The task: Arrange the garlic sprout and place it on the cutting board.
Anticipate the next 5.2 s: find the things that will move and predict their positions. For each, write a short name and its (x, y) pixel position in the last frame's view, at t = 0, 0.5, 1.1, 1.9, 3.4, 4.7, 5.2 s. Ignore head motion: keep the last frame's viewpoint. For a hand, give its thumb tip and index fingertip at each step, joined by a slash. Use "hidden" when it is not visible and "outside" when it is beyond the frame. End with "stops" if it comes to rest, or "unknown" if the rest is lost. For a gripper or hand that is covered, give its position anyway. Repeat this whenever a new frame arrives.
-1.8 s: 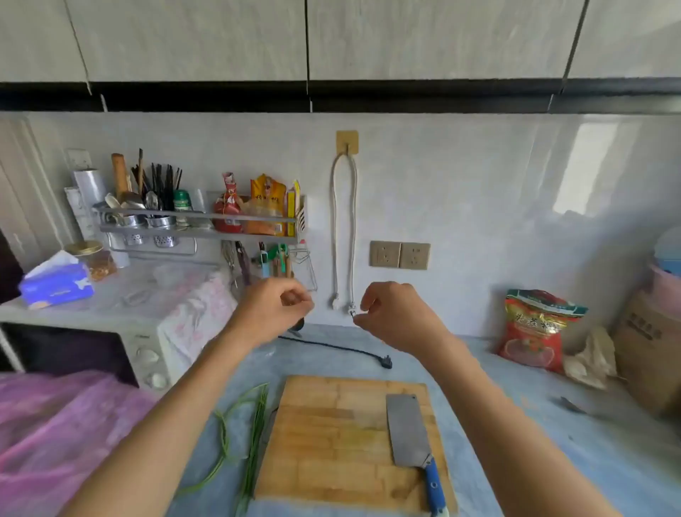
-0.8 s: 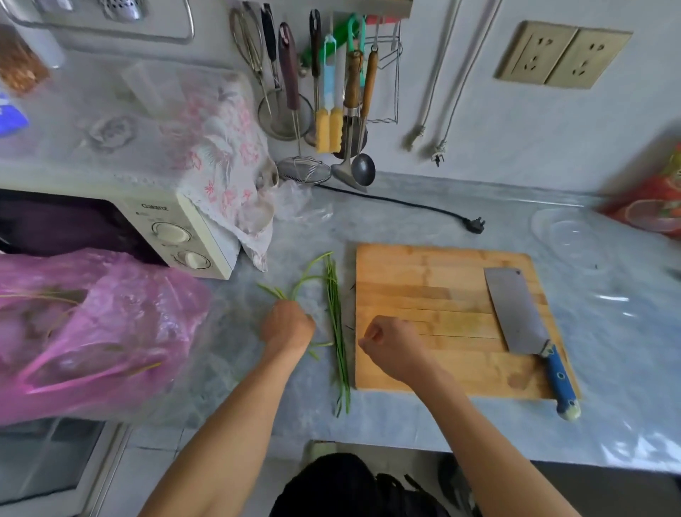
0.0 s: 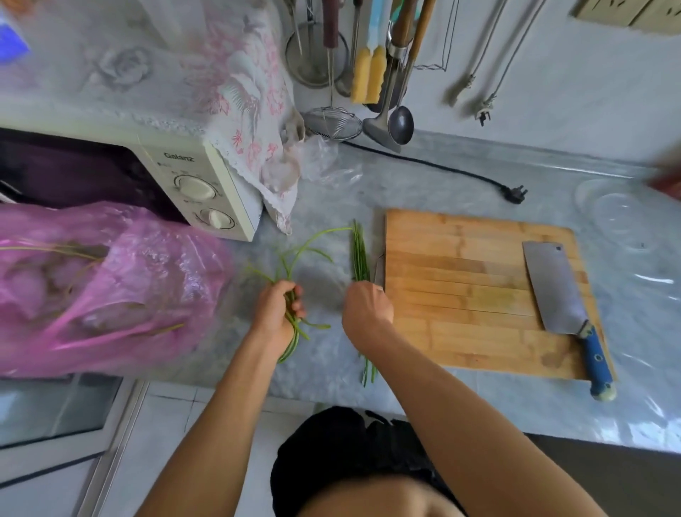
curved light green garlic sprouts: (289, 304) (282, 304) (290, 278) (442, 251) (485, 282) stops
straight dark green garlic sprouts: (363, 304) (359, 307) (354, 309) (525, 316) (489, 300) (457, 334) (454, 333)
left hand: (294, 288)/(294, 288) (285, 274)/(287, 272) (297, 257)/(299, 257) (450, 243)/(445, 256) (519, 301)/(506, 276) (495, 322)/(492, 309) (491, 313)/(492, 306)
right hand: (363, 311)/(357, 298) (359, 269)/(360, 263) (353, 253)/(353, 252) (532, 257)/(518, 259) (573, 322)/(586, 310) (533, 310)/(528, 291) (525, 313)/(519, 295)

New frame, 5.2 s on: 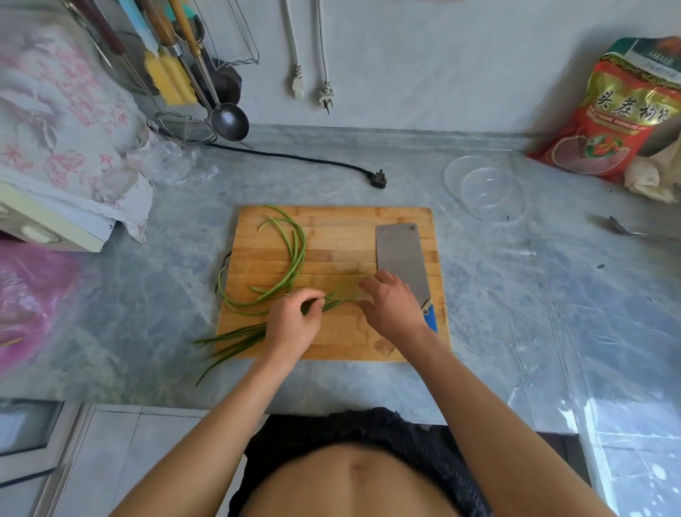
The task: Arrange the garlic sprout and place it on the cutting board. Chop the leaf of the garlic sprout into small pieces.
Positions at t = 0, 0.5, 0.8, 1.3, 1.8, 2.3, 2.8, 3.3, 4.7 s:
straight dark green garlic sprouts: (277, 324) (279, 312) (279, 316) (292, 311) (301, 308) stops
cleaver with blue handle: (405, 271) (405, 271) (405, 271) (404, 285) (419, 268) (413, 276) (416, 274) (387, 271) (386, 276)
left hand: (321, 301)/(324, 293) (327, 294)/(328, 289) (333, 299)/(335, 291) (342, 295)/(352, 285) (355, 294)/(363, 285) (362, 296)/(365, 288) (360, 293)/(366, 286) (352, 295)/(366, 293) (359, 301)/(375, 287)
right hand: (362, 297)/(361, 280) (361, 291)/(360, 289) (374, 286)/(371, 277) (421, 325)/(433, 327) (429, 303)/(433, 305) (422, 312)/(426, 320) (421, 312)/(421, 303) (404, 304)/(399, 323) (405, 306)/(407, 332)

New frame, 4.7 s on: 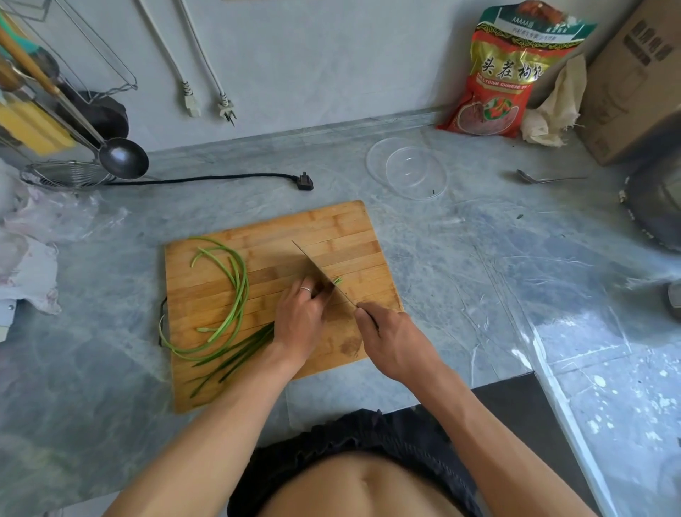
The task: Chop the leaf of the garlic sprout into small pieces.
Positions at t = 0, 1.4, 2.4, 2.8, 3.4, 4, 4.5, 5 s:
cleaver with blue handle: (332, 284) (323, 285) (339, 278) (322, 289) (312, 288) (317, 287) (332, 274) (311, 293)
right hand: (357, 307)/(365, 332) (348, 310)/(367, 341) (359, 295)/(371, 329) (349, 316)/(365, 348) (338, 312)/(351, 342) (342, 315)/(354, 346) (353, 290)/(364, 322) (337, 320)/(354, 352)

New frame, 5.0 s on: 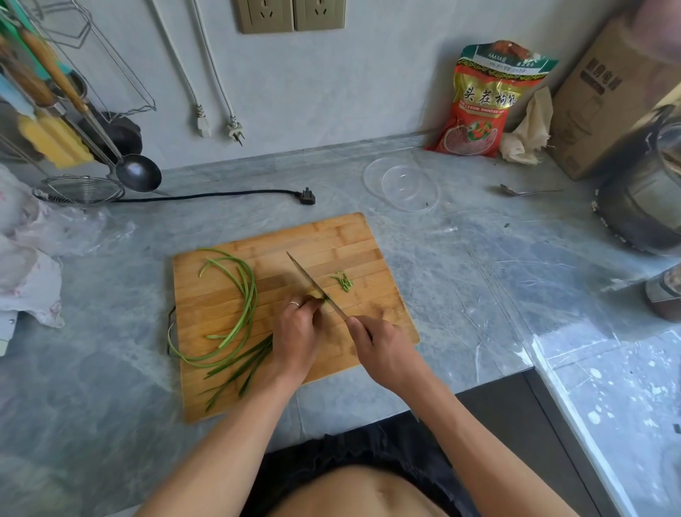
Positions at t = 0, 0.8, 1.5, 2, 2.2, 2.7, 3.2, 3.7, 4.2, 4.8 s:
cleaver with blue handle: (323, 293) (320, 298) (326, 282) (330, 267) (329, 274) (320, 278) (318, 275) (314, 268) (305, 264) (318, 258)
right hand: (350, 317)/(367, 347) (344, 325)/(354, 354) (345, 303)/(348, 331) (349, 280)/(352, 310) (350, 288)/(358, 317) (339, 294)/(343, 319) (341, 292)/(345, 318) (338, 285)/(334, 303) (322, 286)/(326, 305) (338, 273)/(340, 300)

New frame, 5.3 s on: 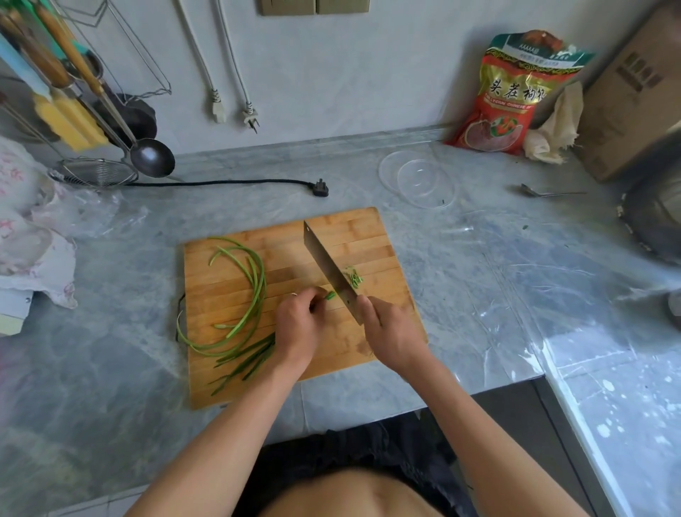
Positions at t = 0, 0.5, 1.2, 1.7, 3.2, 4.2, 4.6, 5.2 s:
cleaver with blue handle: (336, 278) (332, 291) (325, 291) (323, 282) (320, 260) (332, 282) (335, 286) (345, 276)
left hand: (321, 299)/(328, 296) (320, 301)/(326, 297) (326, 301)/(327, 309) (324, 301)/(327, 306) (322, 302)/(328, 297) (306, 316)/(312, 308) (311, 311)/(317, 303) (321, 303)/(324, 297)
right hand: (361, 295)/(366, 328) (360, 315)/(369, 344) (348, 316)/(353, 338) (347, 308)/(353, 331) (340, 265)/(342, 296) (356, 285)/(363, 317) (363, 288)/(371, 319) (370, 286)/(377, 321)

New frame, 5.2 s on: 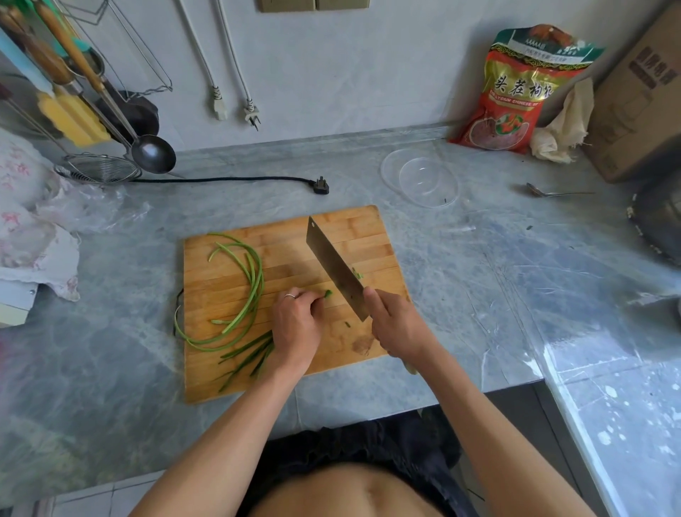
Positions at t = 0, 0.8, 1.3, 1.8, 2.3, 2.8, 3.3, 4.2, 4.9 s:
cleaver with blue handle: (340, 275) (322, 290) (316, 281) (309, 273) (324, 271) (319, 271) (313, 277) (315, 260) (318, 271)
left hand: (319, 302)/(322, 295) (318, 300)/(324, 301) (316, 302)/(324, 307) (318, 302)/(323, 310) (320, 304)/(322, 308) (319, 302)/(323, 302) (318, 301)/(324, 300) (317, 303)/(324, 300) (313, 307)/(318, 300)
right hand: (365, 286)/(372, 320) (344, 315)/(355, 349) (336, 307)/(342, 331) (326, 300)/(334, 320) (344, 289)/(340, 316) (342, 283)/(345, 314) (335, 296)/(341, 322) (335, 275)/(337, 301) (343, 288)/(345, 317)

